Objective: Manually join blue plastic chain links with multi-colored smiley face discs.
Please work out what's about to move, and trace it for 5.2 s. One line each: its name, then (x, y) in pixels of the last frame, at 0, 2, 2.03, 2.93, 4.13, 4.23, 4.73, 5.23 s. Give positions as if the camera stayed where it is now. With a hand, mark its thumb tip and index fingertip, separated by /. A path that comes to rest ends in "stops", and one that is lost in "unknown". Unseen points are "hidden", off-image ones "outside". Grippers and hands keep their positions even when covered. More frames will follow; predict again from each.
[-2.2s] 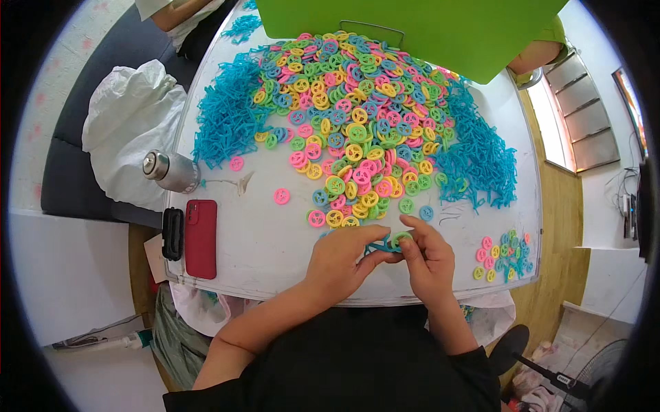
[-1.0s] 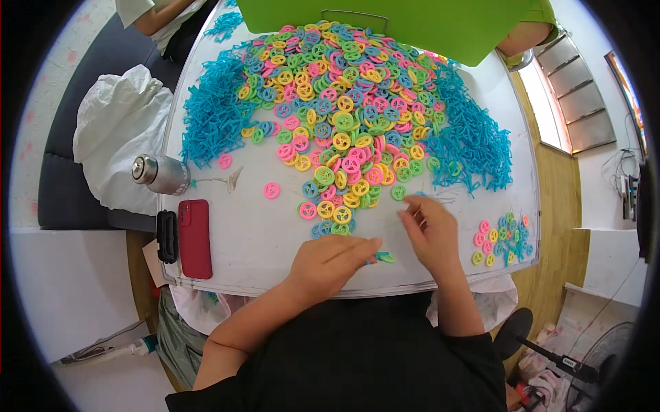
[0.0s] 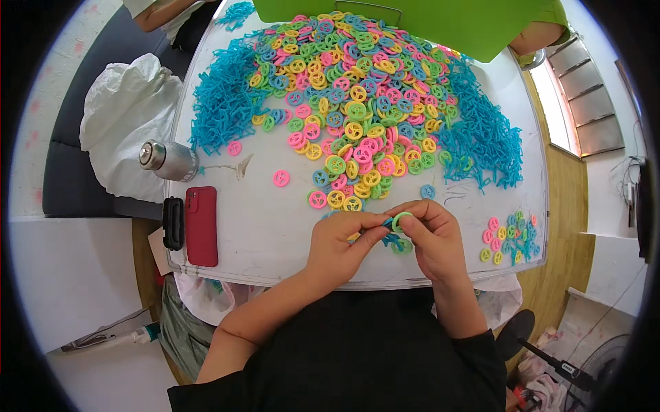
blue plastic link: (390, 233) (388, 247) (389, 247) (398, 258) hidden hidden hidden hidden
green plastic disc: (402, 246) (385, 257) (387, 256) (393, 265) hidden hidden hidden hidden
green plastic disc: (403, 222) (401, 236) (402, 237) (409, 249) hidden hidden hidden hidden
left hand: (383, 231)/(386, 220) (382, 245)/(382, 237) (383, 245)/(383, 237) (390, 257)/(390, 251) (377, 235)/(382, 232) (380, 239)/(384, 236) (375, 242)/(379, 238) (403, 244)/(410, 219)
right hand: (404, 219)/(399, 215) (397, 251)/(394, 228) (399, 250)/(397, 226) (409, 259)/(405, 234) (486, 299)/(492, 290) (471, 260)/(476, 251) (446, 168)/(452, 162) (413, 246)/(417, 236)

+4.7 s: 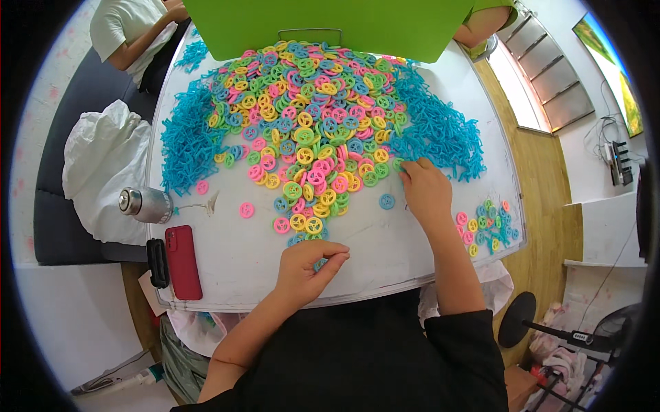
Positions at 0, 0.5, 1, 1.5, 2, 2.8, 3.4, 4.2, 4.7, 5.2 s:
blue plastic link: hidden (366, 245) (368, 243) (354, 248) (350, 236) (357, 232) (349, 242) (360, 253) (355, 241) (362, 245)
green plastic disc: hidden hidden hidden hidden (397, 206) (373, 230) (365, 234) (369, 251) stops
green plastic disc: (370, 179) (370, 179) (370, 179) (370, 179) (370, 179) (370, 179) (370, 179) (370, 179) (378, 197) (366, 231)
left hand: (341, 256)/(343, 252) (364, 254)/(367, 230) (360, 252)/(361, 241) (356, 254)/(356, 241) (352, 242)/(353, 228) (354, 243)/(353, 230) (357, 249)/(346, 229) (350, 257)/(359, 246) (343, 240)/(351, 228) (354, 245)/(355, 231)
right hand: (404, 174)/(409, 167) (376, 254)/(376, 244) (372, 250)/(371, 242) (391, 177)/(391, 165) (397, 206)/(394, 191) (373, 225)/(371, 227) (371, 239)/(365, 219) (378, 225)/(372, 216) (380, 202)/(384, 194) (367, 227)/(364, 222)

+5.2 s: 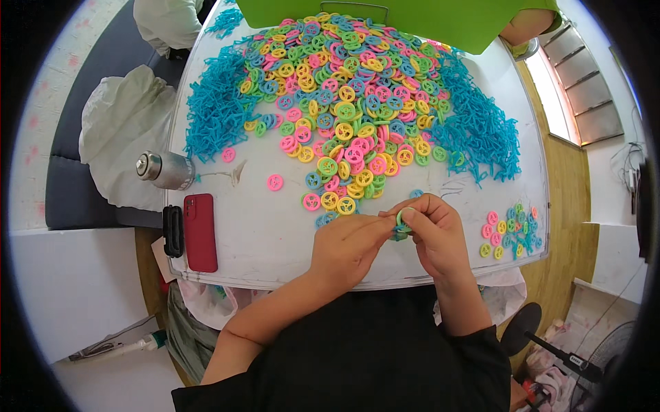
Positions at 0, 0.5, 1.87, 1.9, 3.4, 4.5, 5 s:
green plastic disc: (400, 236) (384, 245) hidden hidden hidden hidden hidden
blue plastic link: hidden hidden hidden hidden (395, 216) (396, 239) (380, 231)
green plastic disc: hidden hidden hidden hidden (411, 218) (409, 226) (391, 238)
left hand: (387, 232)/(390, 218) (383, 230)/(381, 221) (373, 251)/(380, 247) (371, 250)/(377, 246) (389, 229)/(395, 213) (396, 267)/(405, 239) (375, 232)/(382, 214)
right hand: (403, 215)/(400, 209) (395, 233)/(399, 205) (464, 161)/(456, 149) (464, 164)/(456, 152) (412, 213)/(409, 211) (417, 225)/(406, 215) (436, 172)/(440, 158)

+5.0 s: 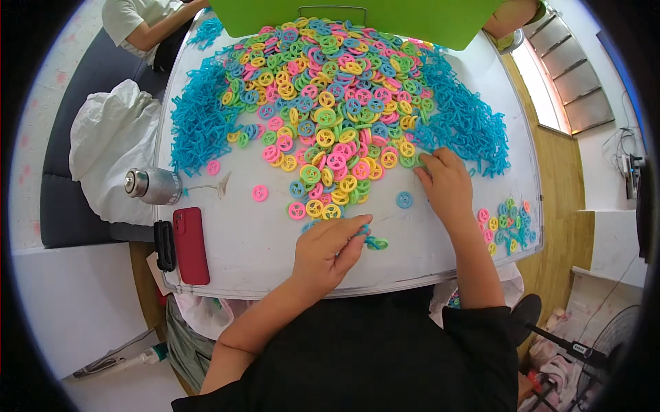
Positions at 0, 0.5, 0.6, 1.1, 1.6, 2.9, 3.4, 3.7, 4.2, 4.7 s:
blue plastic link: (366, 237) (373, 240) (375, 242) (380, 239) (376, 246) hidden hidden hidden hidden hidden
green plastic disc: (377, 243) (384, 254) (387, 255) (381, 245) (370, 258) hidden hidden hidden hidden hidden
green plastic disc: (422, 159) (407, 210) (392, 227) (388, 229) (389, 237) hidden hidden hidden hidden hidden
blue plastic link: hidden hidden hidden hidden hidden (455, 168) (389, 252) (369, 241) (356, 237) (365, 223)
left hand: (361, 238)/(366, 220) (365, 232)/(369, 220) (369, 233)/(372, 222) (374, 242)/(372, 233) (371, 244)/(369, 236) (371, 262)/(375, 257) (392, 257)/(396, 234) (378, 255)/(374, 232) (367, 240)/(365, 231) (369, 232)/(372, 220)
right hand: (423, 172)/(426, 157) (411, 209)/(406, 199) (396, 228)/(389, 220) (387, 227)/(385, 224) (383, 249)/(384, 221) (460, 173)/(468, 166) (400, 254)/(399, 238) (388, 250)/(385, 242) (411, 154)/(413, 142) (401, 221)/(396, 216)

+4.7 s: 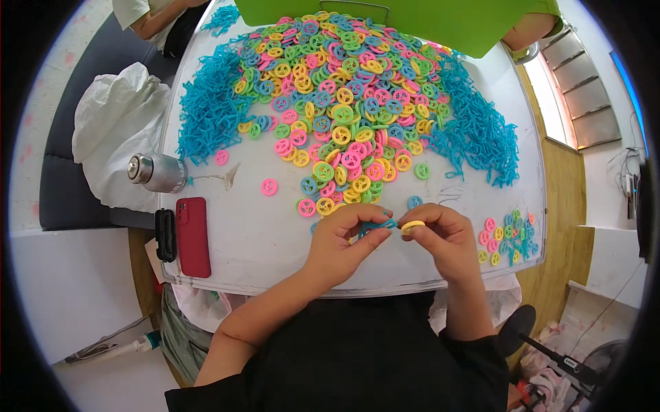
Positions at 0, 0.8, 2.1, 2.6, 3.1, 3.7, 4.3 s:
blue plastic link: (377, 226) (377, 235) (393, 247) (375, 237) (384, 225) (399, 233) (396, 239)
yellow plastic disc: (412, 226) (405, 228) (404, 243) (388, 248) (396, 238) (413, 247) (395, 248)
yellow plastic disc: hidden hidden hidden (419, 150) (431, 168) (410, 219) (407, 225)
left hand: (381, 235)/(384, 222) (390, 243)/(379, 214) (382, 265)/(392, 255) (368, 231)/(370, 222) (376, 219)/(378, 205) (393, 229)/(395, 219) (387, 239)/(390, 229)
right hand: (414, 226)/(409, 221) (409, 227)/(404, 217) (415, 214)/(404, 204) (419, 162)/(418, 147) (430, 175)/(428, 165) (417, 215)/(412, 213) (407, 224)/(401, 210)

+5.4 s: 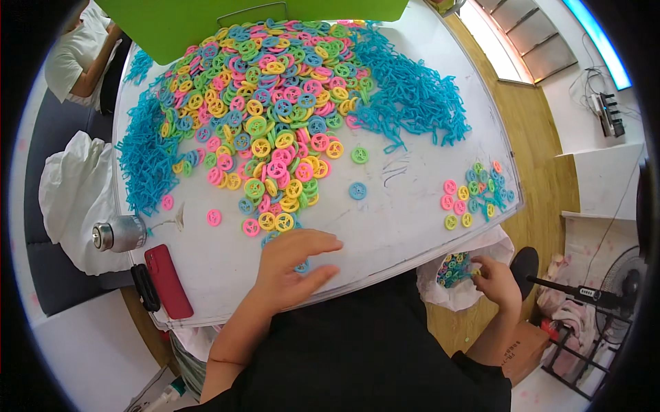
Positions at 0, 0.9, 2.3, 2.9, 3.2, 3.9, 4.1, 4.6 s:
blue plastic link: hidden (397, 175) (325, 240) (346, 256) (334, 238) (345, 246) (361, 251) (369, 248)
pink plastic disc: hidden hidden (376, 175) (430, 221) (430, 221) (426, 221) (400, 241) (374, 241)
left hand: (336, 266)/(342, 250) (333, 257)/(335, 250) (313, 244)/(313, 234) (335, 254)/(337, 245) (313, 225)/(324, 220) (336, 240)/(339, 229) (352, 248)/(357, 235) (358, 256)/(362, 244)
right hand: (468, 281)/(466, 267) (398, 176)/(398, 169) (383, 174)/(388, 174) (402, 262)/(404, 241) (347, 251)/(345, 222) (429, 222)/(432, 208) (401, 241)/(400, 238) (376, 232)/(372, 233)

